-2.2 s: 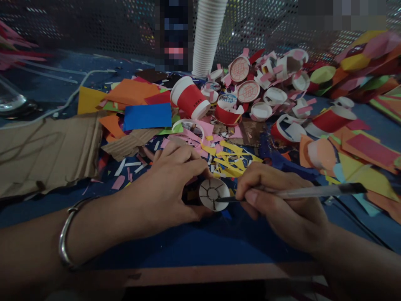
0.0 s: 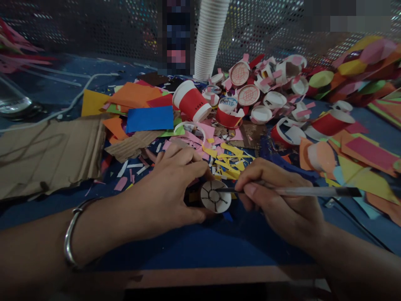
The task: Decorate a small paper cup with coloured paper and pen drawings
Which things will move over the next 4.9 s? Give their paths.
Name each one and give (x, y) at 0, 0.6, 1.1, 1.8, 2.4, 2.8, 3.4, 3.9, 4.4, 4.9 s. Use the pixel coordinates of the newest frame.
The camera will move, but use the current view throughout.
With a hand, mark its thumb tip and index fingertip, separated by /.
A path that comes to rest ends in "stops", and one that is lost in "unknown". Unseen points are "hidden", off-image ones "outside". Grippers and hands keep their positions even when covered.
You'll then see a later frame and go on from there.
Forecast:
clear pen with black ends: (288, 191) (290, 192) (289, 192) (294, 191) (296, 191) (298, 191) (287, 192) (284, 190) (286, 191) (286, 192)
right hand: (246, 182)/(238, 193) (247, 181)/(239, 192) (245, 182)/(238, 194) (251, 182)/(242, 195) (253, 184)/(246, 197) (255, 183)/(246, 198) (242, 182)/(235, 192) (242, 178)/(234, 188) (242, 179)/(235, 190) (243, 181)/(236, 192)

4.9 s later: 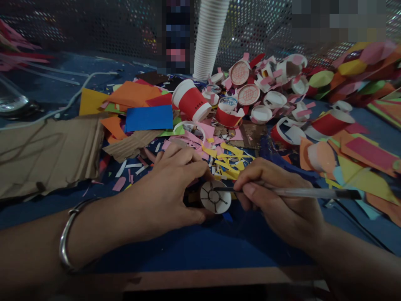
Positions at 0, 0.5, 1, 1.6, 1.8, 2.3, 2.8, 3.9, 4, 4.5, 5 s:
clear pen with black ends: (288, 192) (287, 192) (289, 196) (290, 197) (289, 197) (286, 199) (298, 216) (297, 219) (297, 215) (296, 214) (294, 212)
right hand: (243, 181)/(236, 192) (243, 180)/(235, 191) (245, 183)/(237, 194) (244, 184)/(236, 194) (243, 181)/(235, 191) (241, 184)/(234, 192) (246, 190)/(239, 199) (243, 194)/(235, 203) stops

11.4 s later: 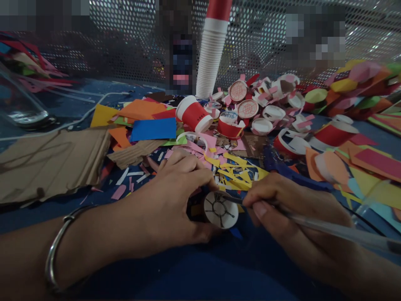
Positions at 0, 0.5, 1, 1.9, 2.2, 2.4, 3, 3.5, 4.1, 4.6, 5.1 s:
clear pen with black ends: (311, 224) (311, 226) (311, 226) (312, 233) (312, 223) (313, 227) (314, 224) (313, 226) (312, 230) (313, 225) (314, 227)
right hand: (256, 202)/(248, 210) (258, 202)/(247, 211) (257, 205)/(249, 215) (260, 207)/(247, 216) (257, 201)/(249, 211) (259, 204)/(248, 213) (259, 203)/(250, 214) stops

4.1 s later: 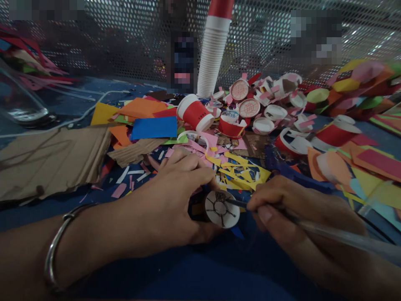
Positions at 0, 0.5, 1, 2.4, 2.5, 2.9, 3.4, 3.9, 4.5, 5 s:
clear pen with black ends: (316, 230) (317, 225) (318, 227) (315, 231) (316, 233) (312, 237) (316, 242) (317, 259) (333, 195) (314, 173)
left hand: (224, 226)/(214, 199) (220, 227)/(216, 197) (222, 228)/(216, 195) (219, 229)/(215, 197) (218, 227)/(215, 197) (219, 227)/(215, 197) (216, 225)/(215, 197) (220, 231)/(214, 200) (219, 234)/(214, 199) (221, 220)/(216, 190)
right hand: (260, 208)/(252, 217) (262, 204)/(254, 215) (263, 203)/(253, 214) (264, 203)/(252, 214) (264, 204)/(254, 217) (257, 205)/(247, 212) (251, 204)/(239, 212) (259, 214)/(245, 226) (264, 186)/(256, 197) (256, 180)/(265, 198)

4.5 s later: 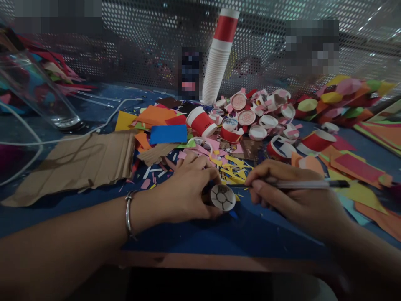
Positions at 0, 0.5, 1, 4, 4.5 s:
small round paper cup craft with drawn shell pattern: (222, 198) (225, 194) (226, 164) (219, 195) (219, 195)
clear pen with black ends: (291, 185) (280, 172) (266, 159) (281, 176) (277, 177)
left hand: (221, 214)/(218, 191) (223, 204)/(220, 184) (217, 174)/(219, 150) unknown
right hand: (252, 180)/(247, 188) (246, 176)/(253, 188) (238, 161)/(238, 151) (245, 164)/(243, 170) (242, 167)/(241, 172)

